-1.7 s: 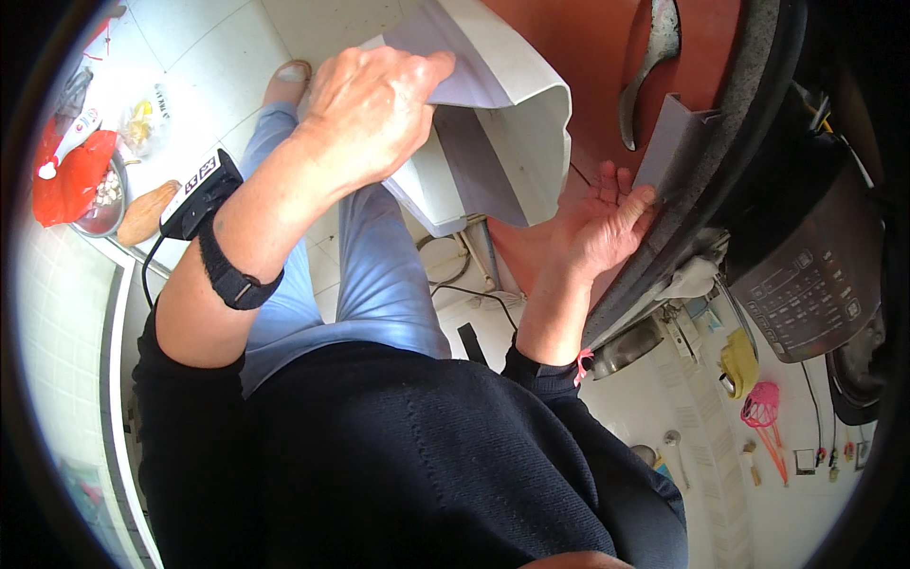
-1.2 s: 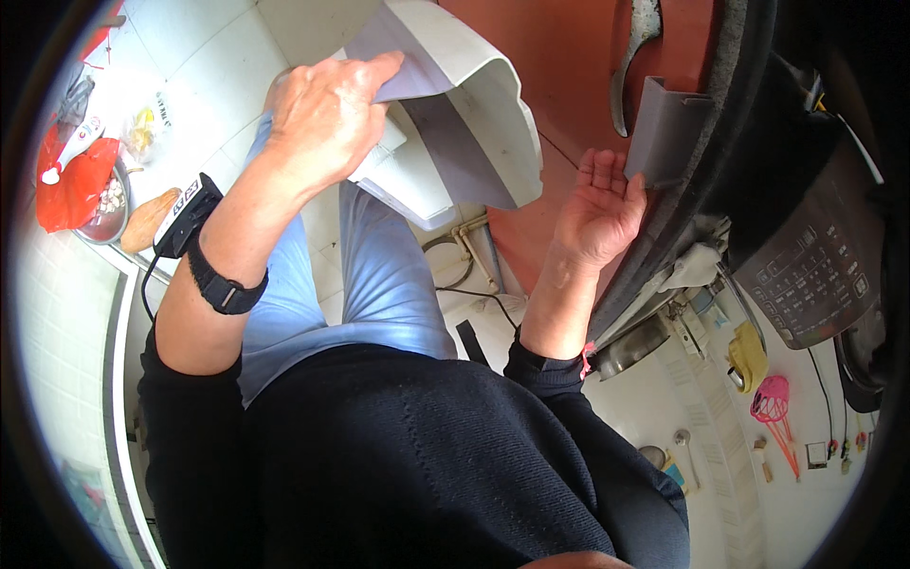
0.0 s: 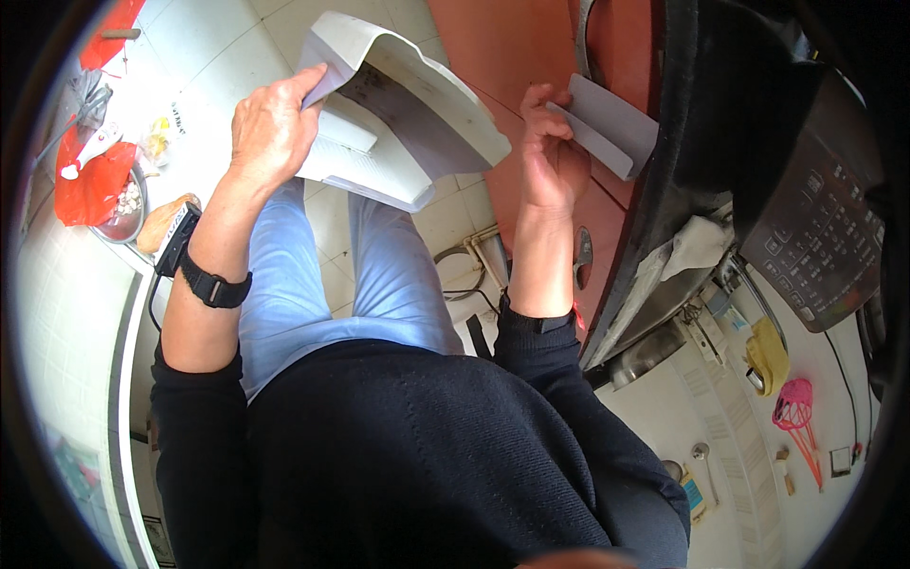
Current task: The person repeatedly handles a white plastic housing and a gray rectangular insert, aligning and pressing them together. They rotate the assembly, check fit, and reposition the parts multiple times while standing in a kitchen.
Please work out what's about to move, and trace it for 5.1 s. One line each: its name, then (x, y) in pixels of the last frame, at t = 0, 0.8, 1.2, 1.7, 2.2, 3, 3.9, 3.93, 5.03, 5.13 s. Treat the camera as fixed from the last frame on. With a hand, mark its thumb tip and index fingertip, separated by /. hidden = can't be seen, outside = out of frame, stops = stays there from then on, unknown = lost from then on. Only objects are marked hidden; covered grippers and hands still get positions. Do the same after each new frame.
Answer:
white and gray plastic bin: (398, 114) (386, 108) (383, 109) (377, 105) (365, 103) (366, 100) (410, 144) (424, 151) (548, 269) (555, 268)
gray rectangular plastic clip: (604, 125) (615, 71) (616, 56) (622, 51) (619, 23) (571, 37) (632, 209) (639, 222) (730, 274) (742, 291)
left hand: (305, 103)/(321, 67) (303, 94)/(309, 66) (299, 96)/(304, 70) (290, 93)/(293, 69) (270, 101)/(273, 77) (259, 96)/(265, 71) (238, 117)/(241, 59) (237, 119)/(240, 57) (409, 210)/(478, 113) (418, 207)/(478, 114)
right hand: (584, 117)/(573, 99) (613, 120)/(597, 62) (621, 84)/(589, 64) (629, 72)/(596, 56) (633, 45)/(618, 28) (601, 68)/(599, 42) (679, 236)/(675, 220) (686, 243)/(683, 224) (700, 318)/(736, 245) (709, 336)/(745, 260)

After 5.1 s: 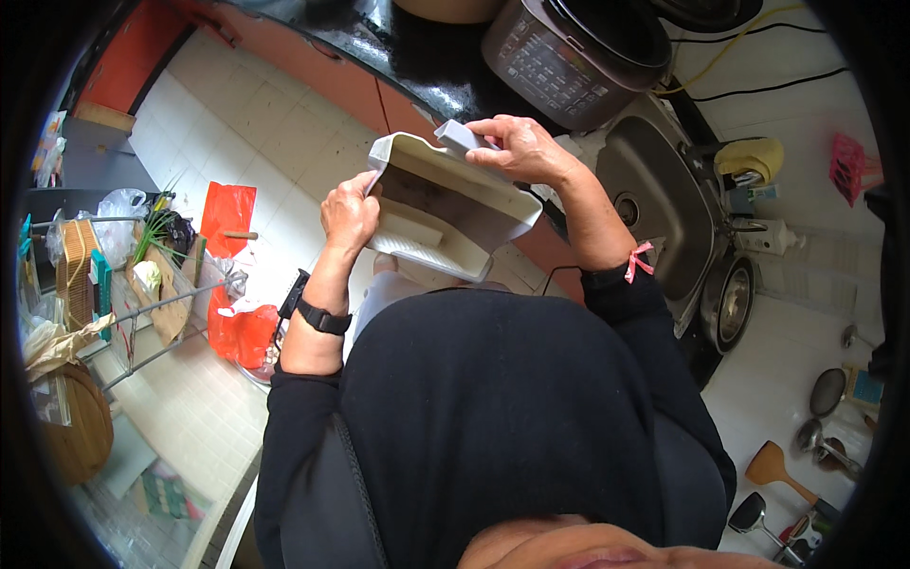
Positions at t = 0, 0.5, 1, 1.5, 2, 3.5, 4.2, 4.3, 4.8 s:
white and gray plastic bin: (448, 205) (442, 206) (436, 209) (429, 220) (413, 233) (412, 203) (406, 212) (417, 227) (436, 279)
gray rectangular plastic clip: (464, 139) (467, 159) (479, 167) (476, 190) (455, 207) (454, 180) (439, 205) (440, 212) (453, 258)
left hand: (372, 191)/(378, 172) (376, 187)/(380, 171) (376, 189)/(377, 174) (366, 200)/(368, 186) (368, 202)/(372, 189) (458, 160)/(455, 169) (440, 181)/(441, 189) (439, 185)/(444, 193) (429, 239)/(428, 248)
right hand: (471, 159)/(464, 133) (474, 185)/(475, 127) (482, 193)/(484, 159) (494, 220)/(501, 180) (484, 230)/(471, 211) (479, 203)/(472, 183) (465, 224)/(462, 209) (466, 231)/(464, 217) (467, 295)/(471, 283)

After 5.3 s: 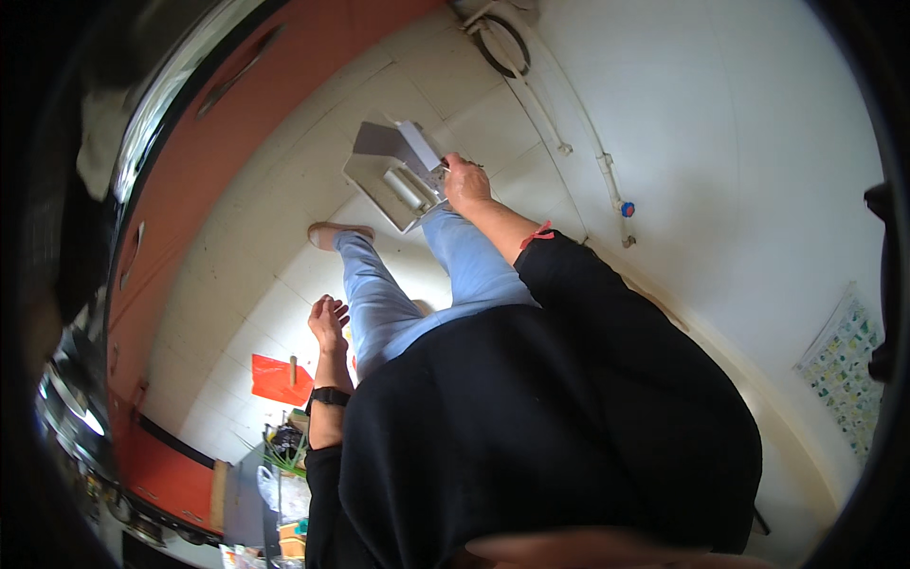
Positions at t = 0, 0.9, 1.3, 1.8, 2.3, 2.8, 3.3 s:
white and gray plastic bin: (395, 174) (531, 173) (510, 185) (506, 180) (494, 154) (478, 139) (478, 139)
gray rectangular plastic clip: (419, 145) (557, 188) (538, 204) (542, 190) (546, 176) (546, 176) (532, 185)
left hand: (327, 298)/(329, 294) (395, 268)/(389, 245) (392, 267)/(388, 246) (394, 266)/(392, 245) (394, 259)/(394, 240) (376, 213)/(374, 194) (379, 202)/(375, 183)
right hand: (451, 174)/(449, 163) (547, 206)/(551, 201) (525, 218)/(527, 217) (504, 210)/(503, 217) (494, 198)/(495, 196) (526, 186)/(539, 182) (520, 188)/(521, 187)

